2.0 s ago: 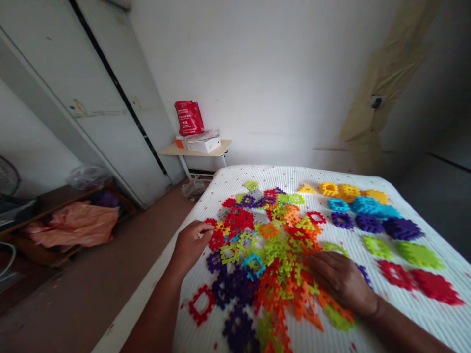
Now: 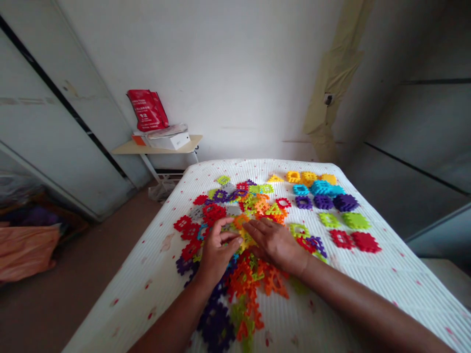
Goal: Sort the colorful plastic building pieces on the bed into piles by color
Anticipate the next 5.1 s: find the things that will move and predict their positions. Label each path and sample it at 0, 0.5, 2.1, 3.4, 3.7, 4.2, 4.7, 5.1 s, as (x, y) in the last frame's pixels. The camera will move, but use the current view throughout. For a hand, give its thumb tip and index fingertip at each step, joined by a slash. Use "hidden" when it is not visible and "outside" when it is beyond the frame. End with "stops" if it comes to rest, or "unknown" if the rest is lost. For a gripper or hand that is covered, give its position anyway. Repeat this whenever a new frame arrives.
yellow square window piece: (245, 238) (311, 163) (310, 176) stops
purple triangle piece: (316, 244) (316, 244) (316, 244) hidden (283, 264) (282, 273) stops
left hand: (242, 238)/(233, 221) (232, 233)/(224, 221) (225, 233)/(223, 226) (171, 243)/(169, 235) (188, 246)/(188, 237) (185, 245)/(186, 238) (195, 248)/(197, 242) (186, 244)/(188, 238)
right hand: (250, 247)/(241, 228) (305, 175)/(307, 160) (306, 173)/(304, 161) (304, 261)/(295, 243) (291, 268)/(280, 251) (302, 246)/(293, 234) (286, 241)/(276, 231) (286, 222)/(285, 211)

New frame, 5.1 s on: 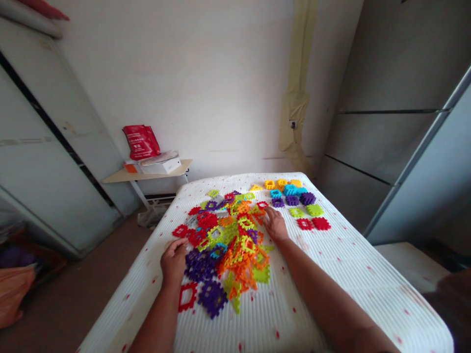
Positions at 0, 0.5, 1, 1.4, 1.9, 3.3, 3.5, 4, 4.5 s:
heap of mixed colorful pieces: (232, 242) (231, 243) (229, 244) (222, 248) (220, 250) (227, 248) stops
red square frame piece: (262, 205) (259, 209) (248, 220) hidden hidden hidden hidden hidden hidden
right hand: (263, 217)/(262, 209) (254, 214)/(257, 207) (253, 215)/(249, 208) (232, 234)/(227, 222) (235, 226)/(230, 221) (250, 237)/(245, 232) (253, 239)/(246, 231) (265, 243)/(253, 232) (259, 254)/(244, 239)

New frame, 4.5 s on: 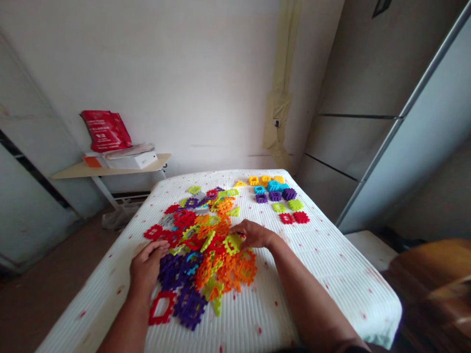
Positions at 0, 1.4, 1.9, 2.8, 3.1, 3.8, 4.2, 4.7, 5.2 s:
lime green square piece: (233, 243) (295, 202) stops
lime green square frame piece: (208, 241) (208, 241) (208, 241) (208, 241) (208, 241) (203, 239) (229, 235) (234, 241) (242, 244)
left hand: (164, 245)/(166, 243) (167, 245)/(167, 243) (168, 245)/(168, 243) (171, 243)/(174, 240) (205, 248)/(205, 247) (204, 228)/(203, 225) (220, 243)/(222, 241) (223, 249)/(230, 247) (230, 252)/(236, 250)
right hand: (242, 251)/(227, 237) (300, 209)/(292, 197) (299, 209)/(291, 196) (281, 216)/(274, 212) (265, 234)/(263, 237) (264, 236)/(266, 241) (265, 236)/(265, 239) (243, 250)/(238, 230) (240, 262)/(234, 242)

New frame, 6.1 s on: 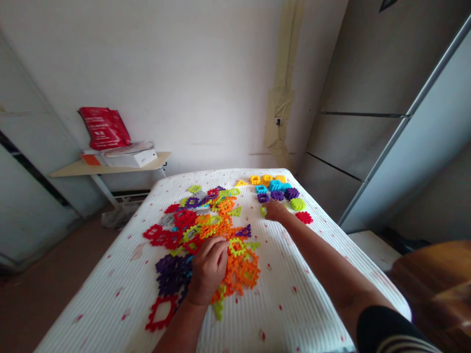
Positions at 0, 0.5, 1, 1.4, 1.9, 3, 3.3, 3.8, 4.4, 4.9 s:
lime green square frame piece: (236, 247) (236, 247) (237, 245) (236, 239) (225, 240) (230, 242) (231, 241) (230, 241) (264, 209) (264, 210)
left hand: (224, 248)/(230, 245) (224, 248)/(231, 245) (229, 252)/(239, 247) (225, 247)/(230, 240) (217, 242)/(210, 226) (224, 246)/(224, 243) (223, 246)/(223, 249) stops
right hand: (267, 216)/(263, 207) (262, 217)/(262, 211) (261, 216)/(260, 214) (256, 226)/(253, 227) (239, 250)/(232, 231) (236, 238)/(234, 251) (236, 236)/(234, 239) (229, 249)/(223, 226) (272, 215)/(262, 204) (271, 218)/(260, 207)

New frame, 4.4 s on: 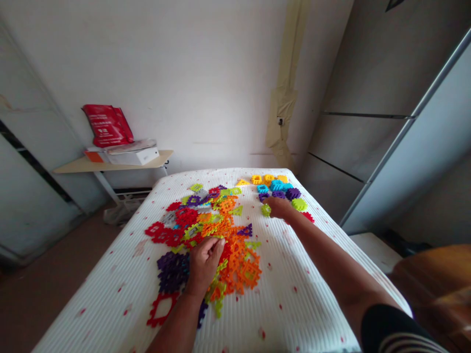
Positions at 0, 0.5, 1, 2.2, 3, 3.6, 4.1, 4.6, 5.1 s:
lime green triangle piece: (238, 211) (238, 211) (238, 211) (230, 220) (225, 235) (231, 228) (251, 212) stops
left hand: (223, 242)/(222, 252) (223, 242)/(222, 251) (222, 242)/(221, 253) (214, 237)/(216, 229) (218, 240)/(215, 239) (219, 239)/(216, 233) (218, 238)/(217, 235) (218, 239)/(217, 236) (209, 236)/(210, 234)
right hand: (273, 215)/(263, 204) (272, 218)/(261, 207) (272, 218)/(263, 207) (237, 226)/(230, 214) (227, 244)/(222, 228) (236, 229)/(232, 221) (254, 216)/(249, 207) (253, 215)/(251, 208) (243, 212)/(237, 208)

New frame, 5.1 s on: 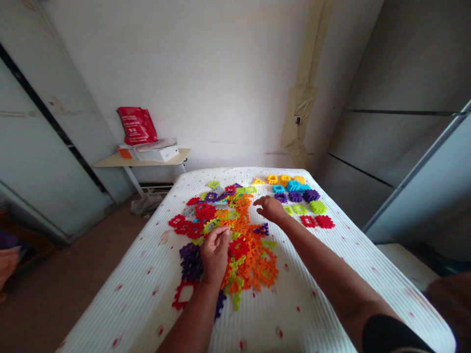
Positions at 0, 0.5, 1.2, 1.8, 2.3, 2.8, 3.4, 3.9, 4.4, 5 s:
lime green square frame piece: hidden (234, 212) (238, 212) (239, 230) (233, 226) (234, 225) (284, 207) stops
right hand: (259, 211)/(253, 206) (237, 216)/(236, 218) (244, 217)/(239, 211) (241, 230)/(239, 226) (234, 236)/(230, 215) (235, 235)/(230, 216) (287, 215)/(283, 202) (288, 216)/(282, 205) (288, 215)/(281, 203) (248, 214)/(249, 212)

